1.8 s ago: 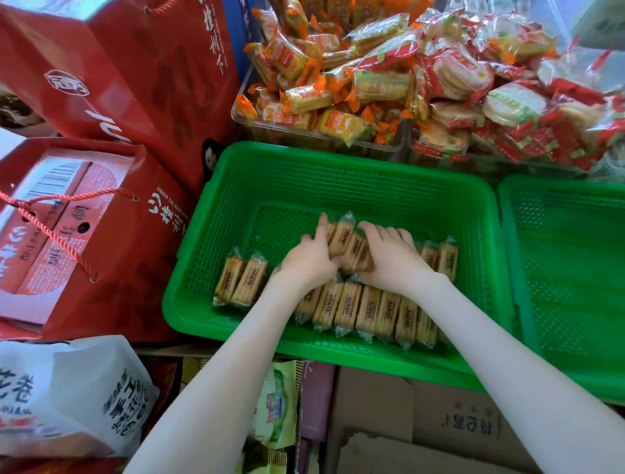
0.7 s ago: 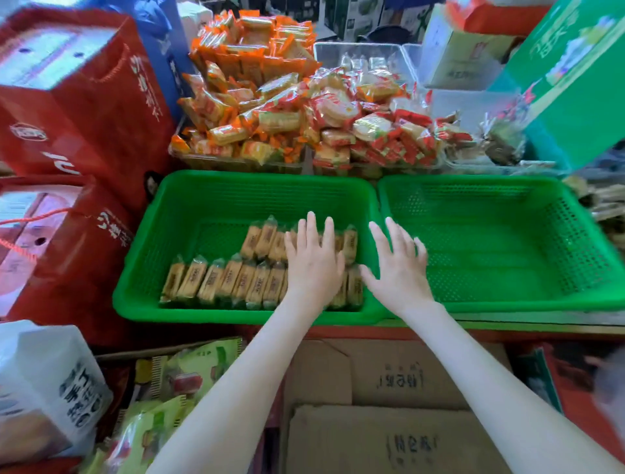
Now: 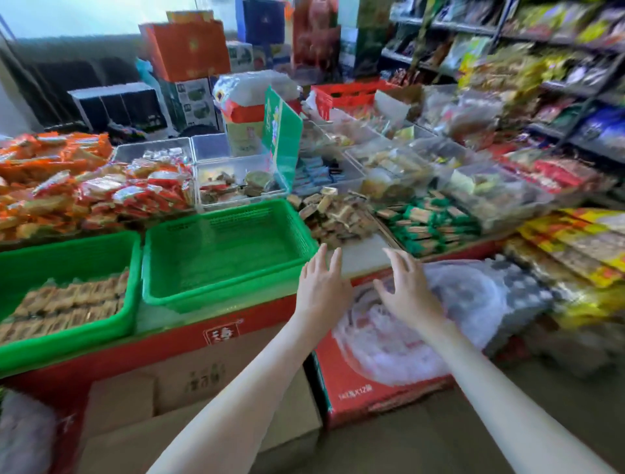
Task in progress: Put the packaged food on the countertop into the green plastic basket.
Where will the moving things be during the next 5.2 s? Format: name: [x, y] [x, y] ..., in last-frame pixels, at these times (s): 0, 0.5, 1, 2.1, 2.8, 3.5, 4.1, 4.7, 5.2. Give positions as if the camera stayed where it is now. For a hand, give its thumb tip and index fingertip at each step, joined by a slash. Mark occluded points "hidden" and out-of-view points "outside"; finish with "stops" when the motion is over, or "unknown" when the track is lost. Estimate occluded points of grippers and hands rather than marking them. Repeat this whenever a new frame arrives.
bunch of wrapped biscuit packs: hidden hidden hidden [343, 225] [361, 243] [335, 264] [337, 268] [268, 367] outside
left hand: [345, 278]/[335, 243] [362, 242]/[352, 219] [355, 233]/[347, 218] [348, 224]/[331, 217] [358, 239]/[351, 245] [339, 258]/[327, 264] [339, 264]/[330, 269] [265, 360]/[247, 360] outside
right hand: [376, 284]/[385, 255] [399, 239]/[400, 220] [364, 213]/[368, 211] [351, 223]/[355, 208] [377, 245]/[366, 241] [346, 264]/[344, 248] [366, 257]/[358, 235] [284, 380]/[272, 328] [7, 458]/[22, 381]

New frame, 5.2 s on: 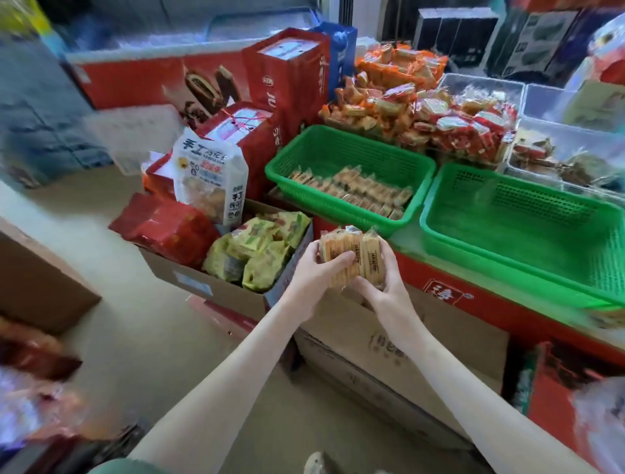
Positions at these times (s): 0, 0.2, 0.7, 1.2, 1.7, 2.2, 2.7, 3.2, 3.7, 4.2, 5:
bunch of wrapped biscuit packs: [352, 257] [342, 220] [325, 143] [334, 169] [330, 170] [325, 167] stops
left hand: [352, 252]/[341, 243] [343, 216]/[334, 210] [327, 141]/[316, 138] [334, 156]/[324, 157] [327, 178]/[316, 157] [341, 170]/[336, 157] [494, 249]/[493, 234] outside outside outside outside
right hand: [353, 276]/[374, 235] [346, 233]/[361, 203] [332, 154]/[341, 132] [337, 170]/[344, 166] [332, 170]/[342, 159] [353, 167]/[360, 155] [517, 236]/[526, 228] outside outside outside outside

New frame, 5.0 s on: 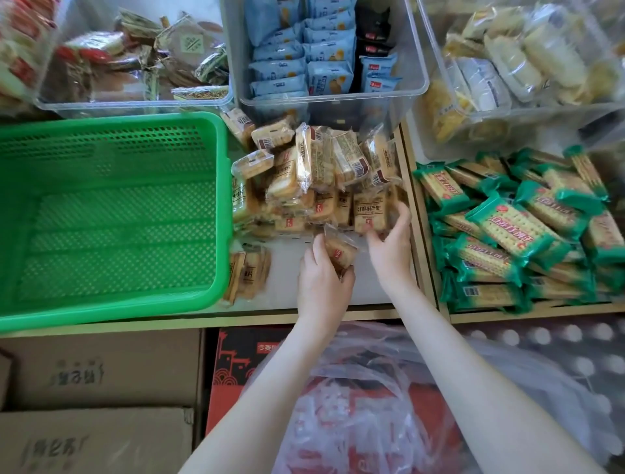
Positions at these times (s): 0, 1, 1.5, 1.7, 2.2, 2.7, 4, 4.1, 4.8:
wrapped biscuit pack: [339, 251] outside outside outside outside outside outside outside hidden
wrapped biscuit pack: [371, 212] outside outside outside outside outside outside stops
left hand: [348, 266]/[319, 234] outside outside outside outside outside outside outside [265, 347]/[251, 291]
right hand: [363, 224]/[389, 201] outside/[159, 472] outside outside outside outside outside outside [330, 368]/[355, 326]

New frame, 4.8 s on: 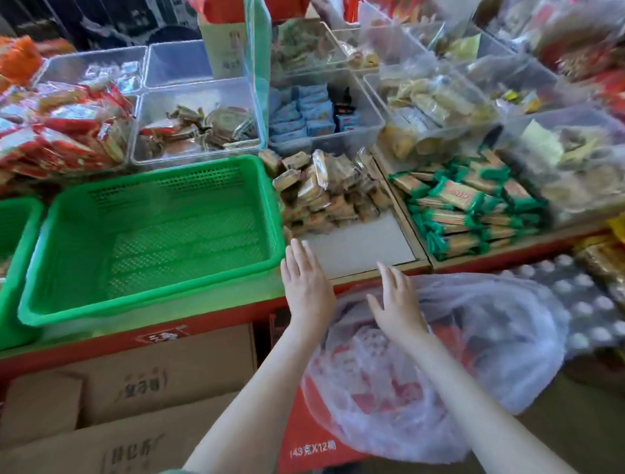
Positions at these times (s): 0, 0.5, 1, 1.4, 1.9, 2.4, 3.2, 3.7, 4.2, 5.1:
bunch of wrapped biscuit packs: hidden [295, 247] [296, 247] [334, 257] [325, 252] [343, 246] [311, 292] [299, 312] outside outside
left hand: [321, 291]/[305, 253] [315, 274]/[312, 249] [320, 280]/[324, 274] [323, 276]/[319, 258] [326, 260]/[309, 247] [348, 253]/[320, 250] [325, 289]/[296, 290] [305, 320]/[277, 315] outside outside
right hand: [369, 292]/[380, 261] [323, 245]/[312, 248] [302, 231]/[292, 234] [332, 239]/[330, 237] [341, 263]/[342, 229] [356, 260]/[350, 231] [322, 263]/[307, 240] [318, 306]/[305, 277] outside outside

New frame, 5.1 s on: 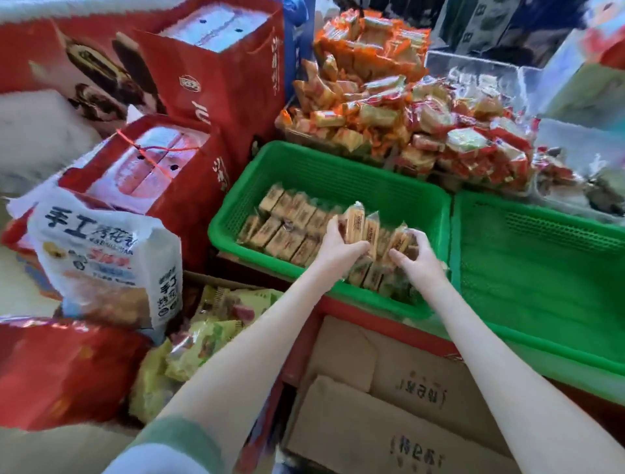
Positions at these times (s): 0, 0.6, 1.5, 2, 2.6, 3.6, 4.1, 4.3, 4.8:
bunch of wrapped biscuit packs: [371, 235] [383, 266] [400, 273] stops
left hand: [368, 243]/[343, 219] [380, 265]/[356, 240] [428, 294]/[410, 253] outside outside outside outside outside outside
right hand: [386, 247]/[400, 229] [407, 293]/[408, 248] [456, 313]/[476, 281] outside outside outside outside outside outside

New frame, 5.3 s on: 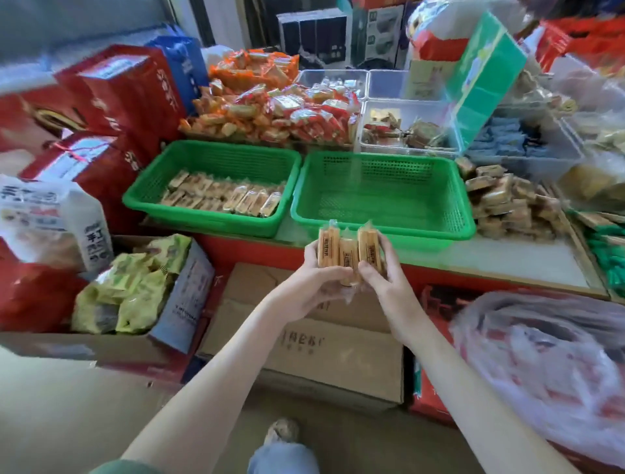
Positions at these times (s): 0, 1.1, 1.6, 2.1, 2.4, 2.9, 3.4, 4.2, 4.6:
bunch of wrapped biscuit packs: [349, 252] [227, 205] [225, 202] [225, 202] [225, 202] hidden hidden hidden hidden
bunch of wrapped biscuit packs: hidden hidden hidden hidden hidden hidden [529, 207] [531, 210] [558, 222]
left hand: [351, 272]/[333, 244] [210, 189]/[204, 195] [213, 201]/[211, 181] [243, 199]/[250, 192] [384, 232]/[389, 221] [557, 251]/[549, 223] [517, 205]/[496, 194] [533, 218]/[520, 192] [557, 228]/[541, 208]
right hand: [357, 259]/[371, 226] [227, 187]/[234, 196] [217, 197]/[223, 180] [256, 204]/[263, 184] [394, 238]/[408, 227] outside [551, 210]/[555, 202] [529, 221]/[537, 205] [567, 230]/[572, 213]

